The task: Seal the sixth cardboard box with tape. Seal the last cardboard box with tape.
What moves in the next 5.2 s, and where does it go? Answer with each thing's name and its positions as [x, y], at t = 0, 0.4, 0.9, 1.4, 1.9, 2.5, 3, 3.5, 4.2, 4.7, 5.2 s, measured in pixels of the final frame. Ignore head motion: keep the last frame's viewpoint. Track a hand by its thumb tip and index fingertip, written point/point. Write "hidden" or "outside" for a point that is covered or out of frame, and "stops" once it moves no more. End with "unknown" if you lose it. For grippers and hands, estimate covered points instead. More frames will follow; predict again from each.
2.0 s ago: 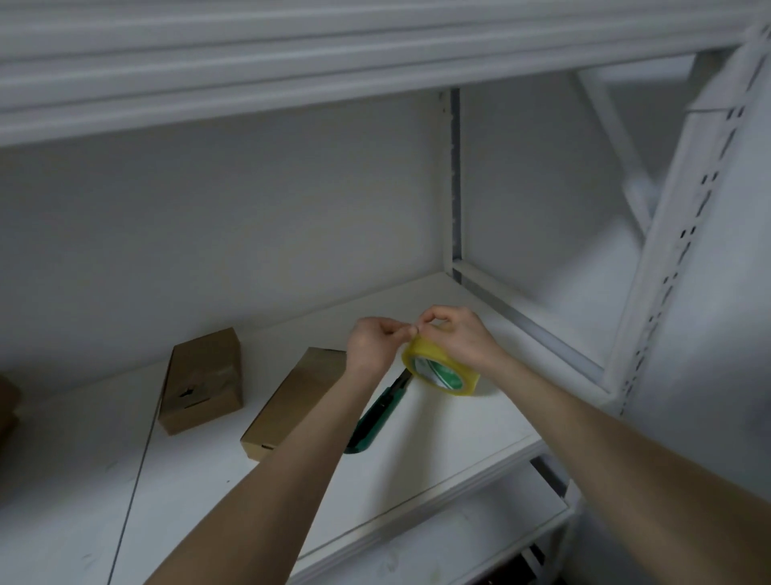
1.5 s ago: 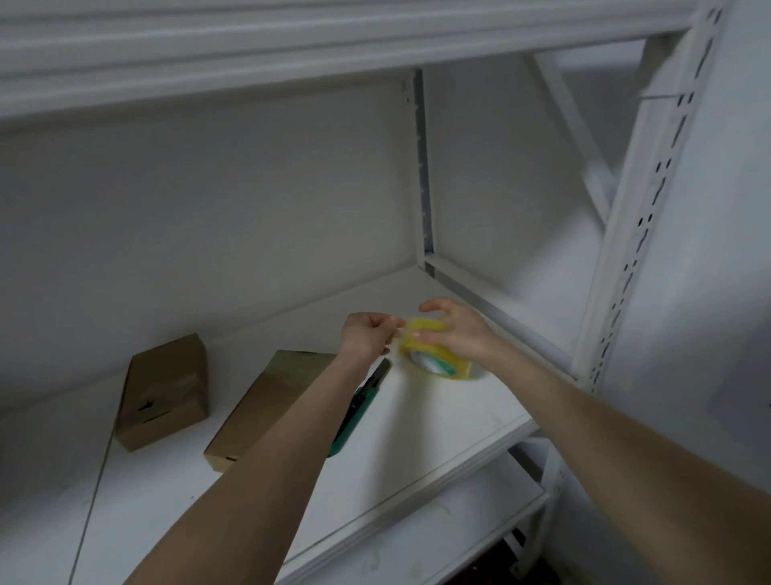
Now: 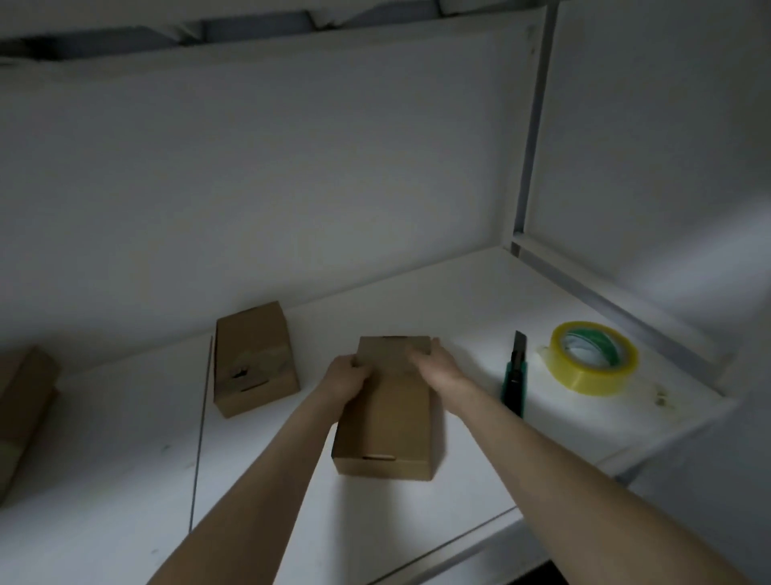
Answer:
cardboard box with white label: [388, 405] [391, 348] [410, 343] [410, 388] [411, 385] [411, 385] [411, 385] [411, 385] [412, 384] [335, 351] [31, 348]
left hand: [367, 367]/[372, 372] [367, 311]/[355, 290] [369, 390]/[393, 336] [380, 423]/[376, 386] [328, 407]/[331, 375] [325, 401]/[322, 375] [328, 395]/[325, 372] [321, 401]/[318, 377] [377, 405]/[381, 416] [312, 386]/[303, 368] outside
right hand: [409, 343]/[438, 335] [424, 276]/[403, 288] [437, 340]/[436, 330] [436, 395]/[439, 369] [349, 385]/[357, 338] [348, 392]/[356, 353] [357, 388]/[367, 349] [341, 395]/[349, 354] [430, 370]/[449, 383] [361, 355]/[372, 349] [42, 405]/[69, 387]

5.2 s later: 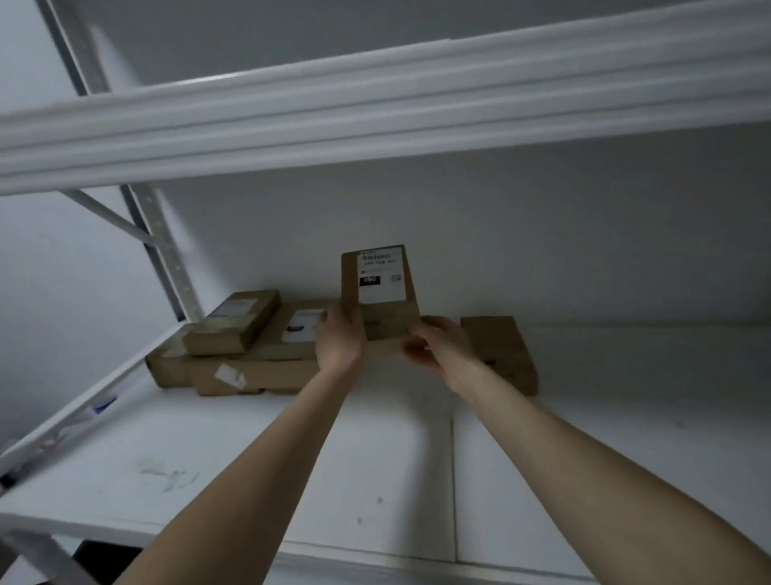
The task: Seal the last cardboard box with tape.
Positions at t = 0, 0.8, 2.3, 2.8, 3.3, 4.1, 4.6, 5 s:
cardboard box with white label: [379, 296] [305, 312] stops
small cardboard box with torn spot: [500, 351] [485, 349] [632, 405] stops
left hand: [349, 305]/[344, 305] [396, 315]/[392, 306] [649, 440]/[640, 415] [657, 424]/[653, 416] [643, 428]/[648, 432] [673, 450]/[648, 426] [661, 458]/[653, 412] [654, 455]/[647, 421]
right hand: [409, 328]/[412, 324] [452, 328]/[466, 329] [664, 426]/[657, 413] [660, 418]/[654, 425] [679, 420]/[689, 399] [687, 416]/[692, 399] stops

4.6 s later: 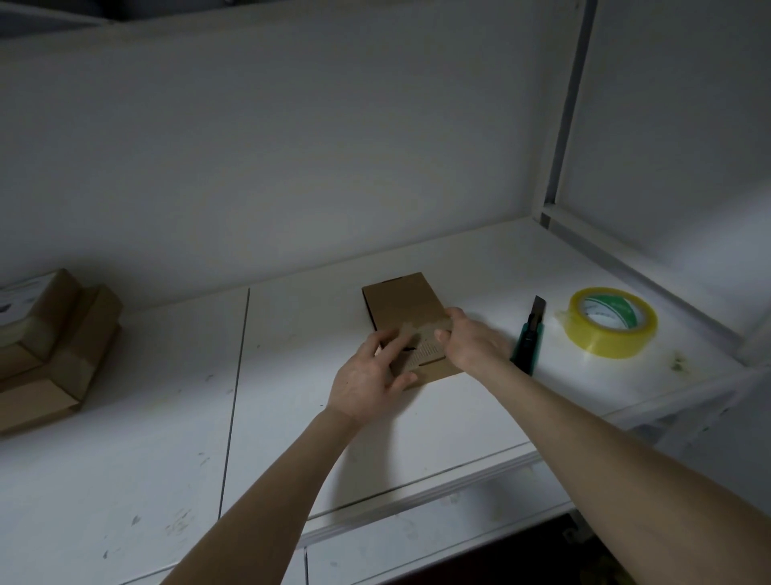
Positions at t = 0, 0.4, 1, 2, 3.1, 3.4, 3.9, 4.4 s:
small cardboard box with torn spot: [411, 327] [411, 326] [411, 325] [410, 325] [408, 302] stops
green utility knife: [529, 339] [529, 339] [529, 339] [529, 339] [524, 345] [511, 326] [498, 273] [578, 287]
left hand: [413, 369]/[408, 328] [410, 368]/[408, 337] [414, 364]/[411, 334] [414, 371]/[411, 336] [407, 336]/[407, 306] [408, 335]/[395, 297] [409, 337]/[393, 295] [503, 344]/[503, 308]
right hand: [440, 323]/[449, 305] [439, 323]/[450, 307] [439, 324]/[450, 307] [439, 324]/[450, 306] [493, 345]/[526, 313] [498, 337]/[513, 318] [485, 311]/[491, 294] [561, 337]/[592, 311]

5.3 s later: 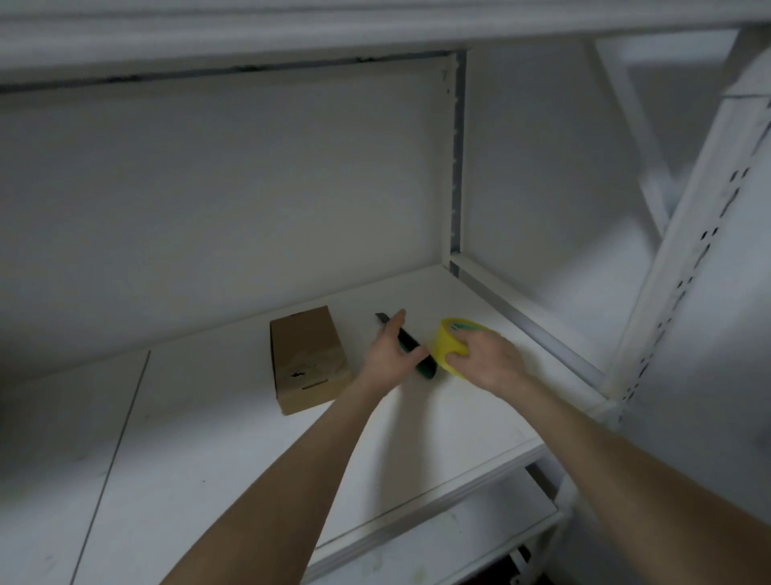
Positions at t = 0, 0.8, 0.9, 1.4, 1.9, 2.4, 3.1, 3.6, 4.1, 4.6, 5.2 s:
yellow tape roll: [464, 345] [382, 375] [410, 374] [451, 375] [499, 367] [487, 371] stops
green utility knife: [408, 345] [408, 345] [408, 345] [408, 345] [408, 345] [404, 342] [449, 313] [453, 360] [465, 397] [457, 428] [462, 448]
left hand: [426, 347]/[403, 313] [328, 337]/[326, 351] [322, 326]/[324, 339] [337, 312]/[337, 314] [366, 360]/[368, 350] [366, 368]/[368, 371] [369, 376]/[366, 378] [358, 380]/[354, 384] [356, 378]/[355, 381] [354, 384]/[353, 386] [364, 382]/[365, 385]
right hand: [444, 354]/[446, 343] [366, 351]/[388, 364] [377, 359]/[408, 366] [428, 345]/[448, 353] [453, 363]/[481, 349] [408, 341]/[428, 335] [448, 327]/[458, 320] [462, 375]/[472, 362] [466, 399]/[481, 371] [462, 425]/[468, 393] [460, 405]/[453, 375]

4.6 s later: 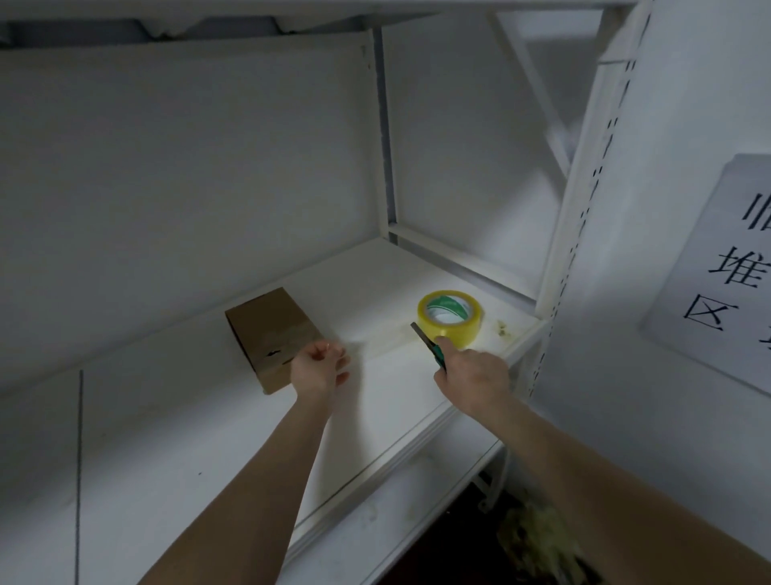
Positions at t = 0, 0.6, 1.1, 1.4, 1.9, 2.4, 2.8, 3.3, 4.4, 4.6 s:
green utility knife: [441, 357] [427, 358] [431, 353] [431, 353] [443, 331] [442, 320] [444, 317] [466, 294] [453, 281] [441, 287]
left hand: [334, 348]/[335, 350] [345, 343]/[347, 345] [345, 341]/[349, 342] [343, 340]/[346, 343] [341, 329]/[346, 330] [343, 330]/[348, 332] [332, 329]/[337, 331] [332, 327]/[338, 326] [323, 337]/[328, 335] [327, 335]/[331, 337]
right hand: [440, 360]/[438, 334] [433, 345]/[421, 322] [430, 340]/[424, 325] [425, 346]/[414, 313] [426, 334]/[416, 310] [424, 331]/[415, 307] [425, 329]/[422, 319] [428, 326]/[433, 326] [425, 315]/[439, 302] [444, 320]/[442, 308]

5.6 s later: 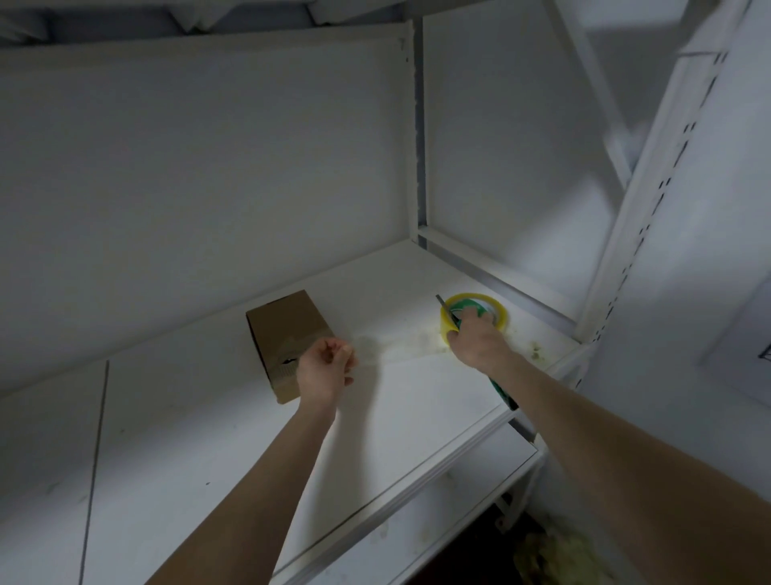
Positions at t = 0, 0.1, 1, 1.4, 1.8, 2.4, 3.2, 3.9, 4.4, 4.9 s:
yellow tape roll: [473, 320] [474, 321] [453, 339] stops
green utility knife: [479, 356] [482, 364] [477, 415] [463, 423] [468, 424] [457, 420] [452, 392] [440, 399] [443, 422] [444, 422]
left hand: [345, 348]/[347, 350] [345, 351]/[346, 354] [343, 337]/[345, 338] [336, 347]/[339, 348] [342, 321]/[344, 322] [317, 345]/[322, 344] [321, 350]/[325, 347] [312, 358]/[312, 362] [320, 358]/[319, 362] [322, 298]/[319, 302]
right hand: [455, 332]/[467, 314] [462, 337]/[462, 318] [453, 373]/[440, 348] [444, 377]/[432, 369] [444, 382]/[437, 364] [436, 372]/[428, 361] [409, 359]/[430, 337] [421, 363]/[420, 341] [426, 386]/[416, 381] [417, 381]/[413, 362]

